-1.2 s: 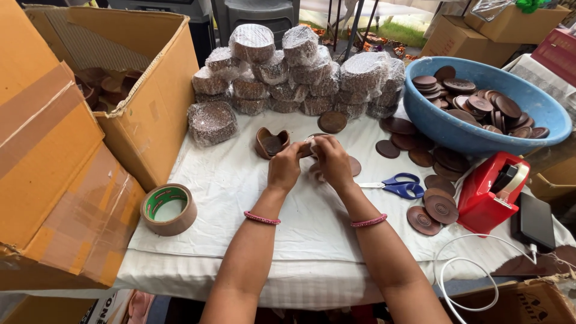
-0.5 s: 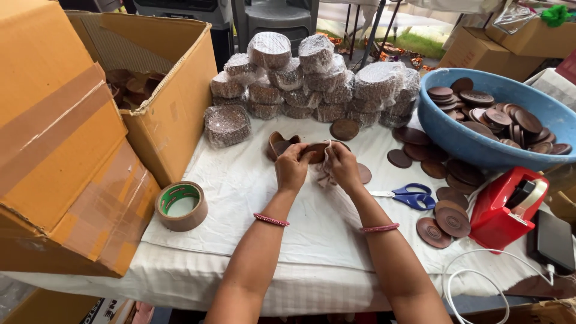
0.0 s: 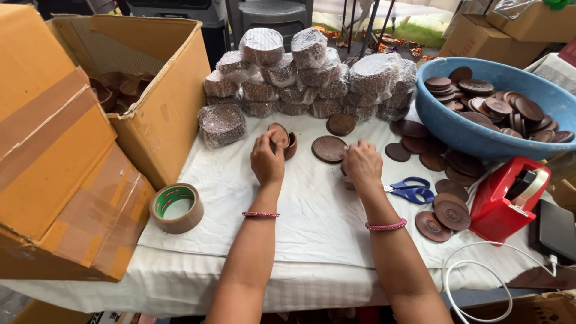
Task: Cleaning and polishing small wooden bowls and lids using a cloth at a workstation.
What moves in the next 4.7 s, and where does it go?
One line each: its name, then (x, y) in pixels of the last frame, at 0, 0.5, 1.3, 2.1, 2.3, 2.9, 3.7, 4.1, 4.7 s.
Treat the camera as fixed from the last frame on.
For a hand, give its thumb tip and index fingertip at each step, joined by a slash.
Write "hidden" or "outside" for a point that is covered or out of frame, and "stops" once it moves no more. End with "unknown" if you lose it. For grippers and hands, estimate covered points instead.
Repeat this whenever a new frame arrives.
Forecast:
small whitish cloth: (347, 167) (350, 153) (325, 151) (316, 147) (313, 146) (325, 166) (328, 161) (318, 178) (319, 180)
round brown wooden lid: (278, 137) (282, 143) (284, 147) stops
round brown wooden lid: hidden hidden (308, 138) (310, 144) (298, 144) (306, 147) (317, 151) (316, 154) (318, 160)
left hand: (280, 138)/(273, 132) (294, 146)/(292, 142) (288, 138)/(311, 139) (297, 142)/(305, 133) (284, 137)/(308, 131) (319, 151)/(336, 151) (309, 146)/(324, 138) (310, 152)/(320, 142) (314, 157)/(323, 149)
right hand: (346, 146)/(351, 144) (343, 165)/(354, 167) (302, 170)/(294, 149) (322, 155)/(324, 134) (302, 168)/(298, 157) (336, 141)/(336, 137) (346, 140)/(348, 127) (329, 154)/(326, 142) (330, 157)/(329, 145)

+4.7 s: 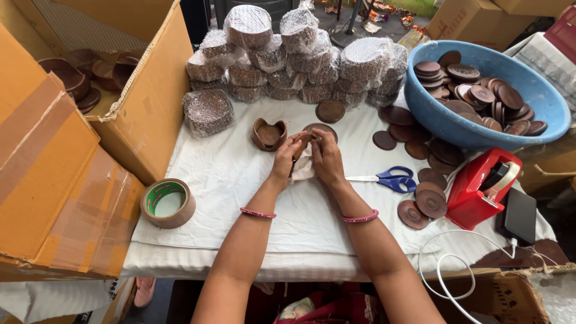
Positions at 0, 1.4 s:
small whitish cloth: (303, 166) (310, 151)

